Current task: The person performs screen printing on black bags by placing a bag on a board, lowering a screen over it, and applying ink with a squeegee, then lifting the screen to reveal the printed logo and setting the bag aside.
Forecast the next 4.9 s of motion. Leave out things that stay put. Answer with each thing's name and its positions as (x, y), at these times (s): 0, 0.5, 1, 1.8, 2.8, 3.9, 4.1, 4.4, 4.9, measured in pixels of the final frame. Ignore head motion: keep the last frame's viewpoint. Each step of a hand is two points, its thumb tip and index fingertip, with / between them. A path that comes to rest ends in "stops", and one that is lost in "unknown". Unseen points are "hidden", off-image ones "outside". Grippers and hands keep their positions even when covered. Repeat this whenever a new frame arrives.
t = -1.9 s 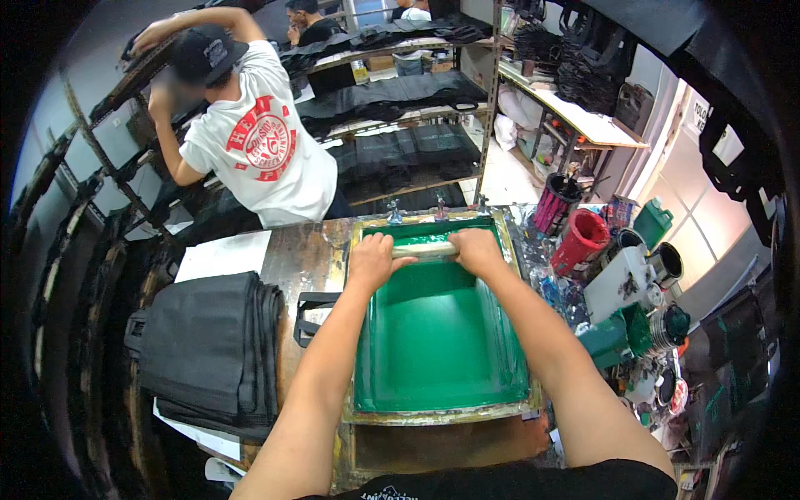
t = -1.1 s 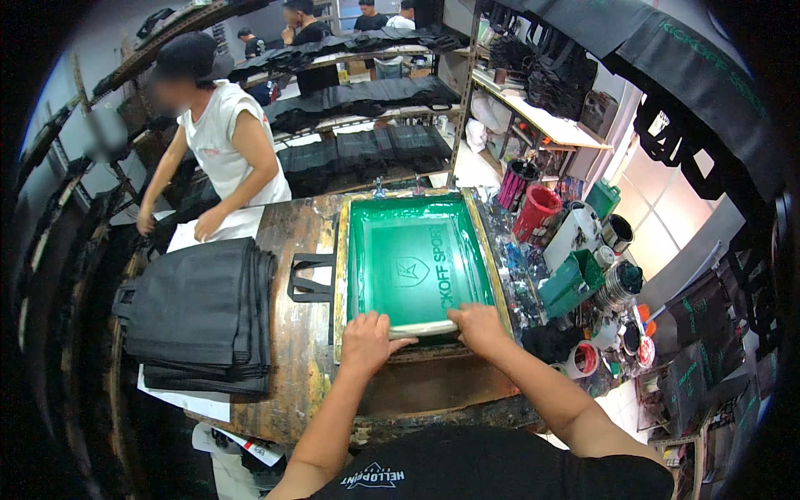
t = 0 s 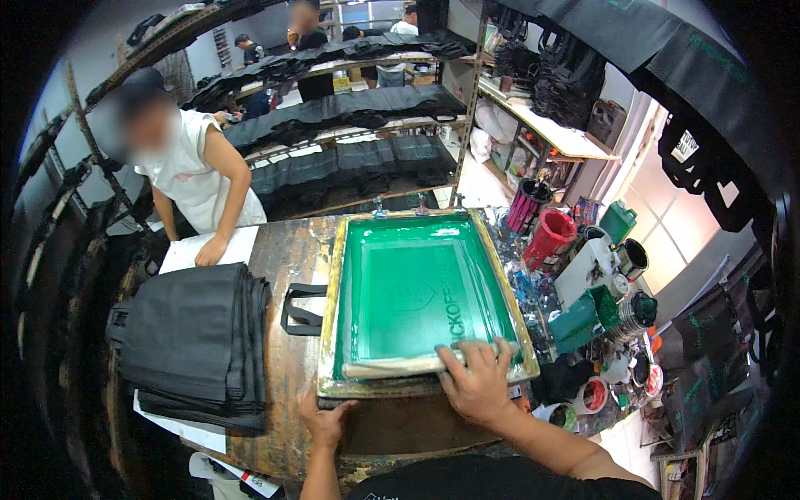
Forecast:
wooden squeegee: (412, 366) (404, 199) (391, 183) (387, 185) (389, 165) (397, 182) (397, 241) (413, 327) (409, 347)
wooden printing screen with green ink: (422, 294) (421, 241) (414, 226) (412, 230) (406, 207) (423, 219) (417, 278) (416, 299) (419, 307)
black tote bag: (305, 310) (305, 310) (407, 308) (241, 282) (241, 282) hidden hidden hidden hidden
black tote bag: (185, 331) (185, 331) (185, 331) (185, 331) (284, 330) (303, 306) stops
left hand: (357, 400)/(323, 377) (352, 351)/(308, 336) (315, 296)/(311, 295) (203, 368)/(171, 351) (373, 364)/(352, 347) (460, 356)/(430, 320) (330, 316)/(297, 283) (368, 395)/(329, 363) (372, 410)/(324, 373)
right hand: (444, 379)/(441, 351) (432, 208)/(457, 179) (424, 190)/(453, 160) (430, 193)/(457, 166) (417, 163)/(444, 140) (407, 168)/(449, 164) (427, 251)/(448, 213) (459, 338)/(445, 306) (455, 358)/(440, 331)

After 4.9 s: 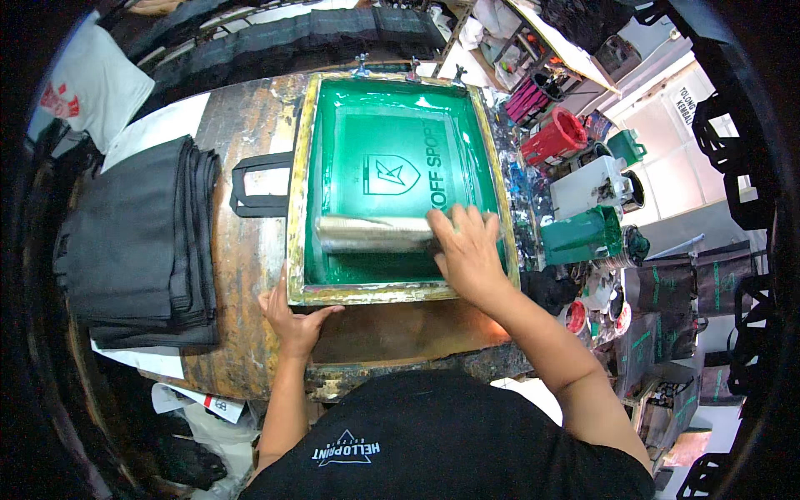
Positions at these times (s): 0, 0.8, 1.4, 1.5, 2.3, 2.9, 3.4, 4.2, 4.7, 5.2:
wooden squeegee: (390, 234) (388, 86) (396, 96) (396, 94) (401, 182) (401, 262) (402, 281) (456, 71) (480, 27) (458, 23)
wooden printing screen with green ink: (400, 185) (399, 196) (411, 193) (411, 193) (411, 193) (411, 193) (407, 191) (428, 112) (435, 80) (419, 71)
black tote bag: (262, 185) (262, 185) (262, 185) (262, 185) (262, 185) (262, 185) (262, 185) (262, 185) (401, 187) (410, 182)
left hand: (341, 309)/(285, 266) (331, 318)/(280, 274) (387, 108)/(353, 91) (388, 106)/(352, 91) (388, 196)/(347, 185) (387, 281)/(354, 255) (321, 310)/(285, 276) (310, 227)/(253, 197) (310, 258)/(278, 224) (226, 179)/(224, 141)
right hand: (443, 251)/(431, 218) (417, 99)/(409, 67) (425, 112)/(428, 94) (426, 110)/(429, 93) (439, 192)/(439, 177) (447, 272)/(446, 250) (443, 297)/(436, 273) (508, 58)/(527, 51) (520, 19)/(534, 17) (503, 16)/(525, 27)

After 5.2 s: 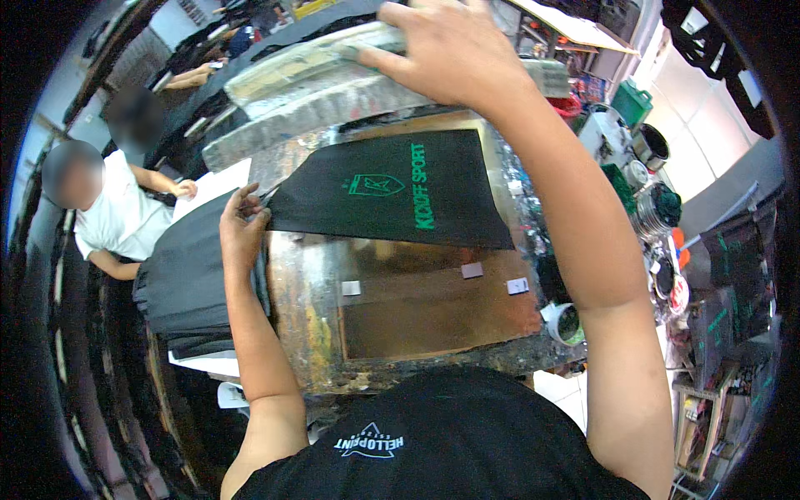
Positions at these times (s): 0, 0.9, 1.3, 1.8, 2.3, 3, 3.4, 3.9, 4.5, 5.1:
wooden squeegee: (340, 65) (335, 65) (342, 67) (338, 70) (326, 63) (331, 48) (332, 64) (350, 88) (408, 213) (410, 220)
wooden printing screen with green ink: (369, 100) (365, 110) (376, 105) (375, 108) (366, 100) (375, 85) (380, 93) (378, 128) (392, 202) (386, 191)
black tote bag: (394, 190) (86, 213) (86, 213) (86, 213) (86, 213) hidden hidden hidden hidden hidden
black tote bag: (190, 269) (190, 269) (190, 269) (204, 270) (265, 241) (391, 198) (421, 205) (302, 216) stops
left hand: (263, 215)/(257, 187) (200, 308)/(186, 303) (219, 301)/(203, 295) (227, 294)/(216, 286) (311, 255)/(303, 245) (461, 287)/(438, 236) (495, 295)/(473, 245) (326, 220)/(282, 193) (374, 300)/(321, 272) (378, 312)/(323, 279)
right hand: (354, 46)/(408, 32) (395, 57)/(422, 23) (397, 61)/(421, 29) (395, 59)/(422, 33) (380, 48)/(411, 23) (350, 24)/(408, 14) (356, 32)/(414, 20) (391, 88)/(416, 45) (467, 222)/(449, 188) (462, 231)/(446, 197)

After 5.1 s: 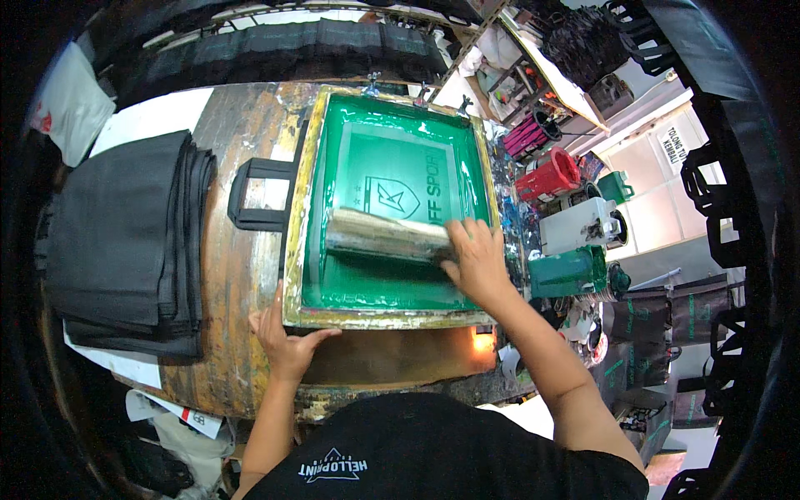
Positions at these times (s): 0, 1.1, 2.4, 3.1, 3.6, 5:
wooden squeegee: (395, 237) (390, 102) (393, 208) (393, 294) (388, 299) (485, 34)
wooden printing screen with green ink: (394, 203) (425, 208) (423, 222) (423, 222) (413, 219) (467, 102)
black tote bag: (261, 195) (261, 195) (261, 195) (261, 195) (261, 195) (398, 200)
left hand: (338, 333)/(278, 283) (337, 304)/(289, 244) (378, 218)/(348, 205) (373, 320)/(348, 271) (310, 325)/(277, 292) (253, 192)/(250, 164)
right hand: (447, 263)/(447, 227) (435, 117)/(431, 95) (438, 214)/(433, 201) (437, 299)/(433, 276) (433, 314)/(433, 291) (522, 53)/(544, 51)

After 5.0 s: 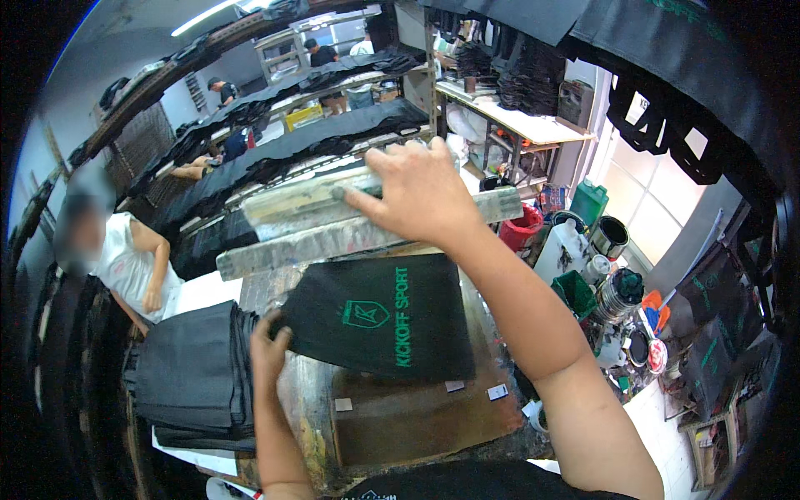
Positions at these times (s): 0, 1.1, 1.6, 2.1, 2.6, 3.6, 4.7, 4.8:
wooden squeegee: (328, 201) (340, 203) (336, 211) (334, 212) (335, 214) (330, 208) (395, 356) (396, 370)
wooden printing screen with green ink: (369, 235) (377, 236) (373, 241) (369, 246) (370, 244) (367, 238) (395, 314) (398, 316)
black tote bag: (381, 315) (166, 273) (166, 273) hidden hidden hidden hidden hidden
black tote bag: (188, 362) (188, 362) (189, 361) (321, 339) (398, 316) (400, 325) (291, 331) (291, 331)
left hand: (285, 334)/(279, 316) (222, 410)/(202, 396) (196, 395)/(197, 397) (397, 395)/(377, 365) (476, 381)/(458, 340) (467, 408)/(441, 366) (369, 416)/(319, 387) (369, 417)/(319, 389)
right hand: (350, 198)/(382, 171) (377, 194)/(401, 169) (370, 203)/(400, 179) (365, 208)/(393, 177) (353, 202)/(391, 178) (361, 203)/(394, 173) (445, 366)/(434, 333) (444, 377)/(433, 346)

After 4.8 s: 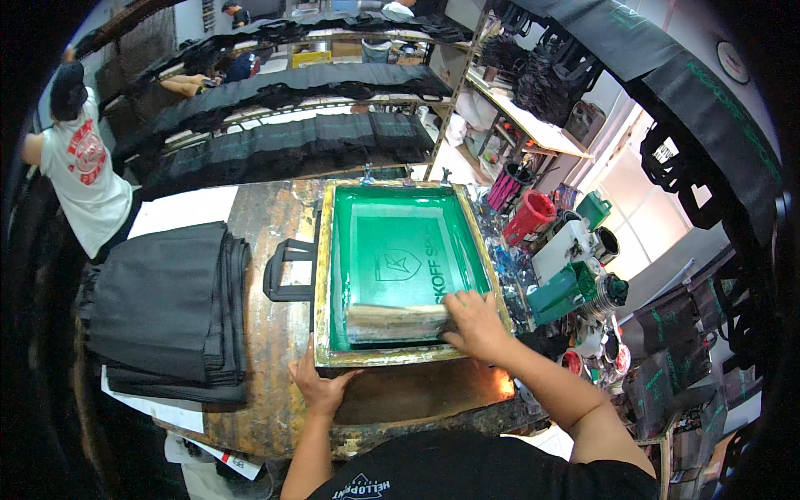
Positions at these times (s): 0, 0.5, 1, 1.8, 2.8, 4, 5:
wooden squeegee: (402, 324) (388, 256) (374, 192) (387, 192) (407, 334) (407, 296) (414, 135)
wooden printing screen with green ink: (404, 269) (405, 275) (399, 284) (411, 274) (411, 274) (422, 252) (420, 179)
black tote bag: (289, 270) (289, 270) (289, 270) (289, 270) (289, 270) (289, 270) (384, 266)
left hand: (361, 373)/(310, 337) (360, 382)/(310, 342) (345, 387)/(301, 353) (388, 198)/(362, 185) (410, 342)/(375, 336) (339, 330)/(280, 305) (278, 255)/(274, 238)
right hand: (449, 337)/(447, 303) (431, 272)/(426, 238) (406, 202)/(403, 176) (412, 196)/(407, 182) (443, 332)/(439, 323) (434, 306)/(460, 278) (448, 136)/(471, 133)

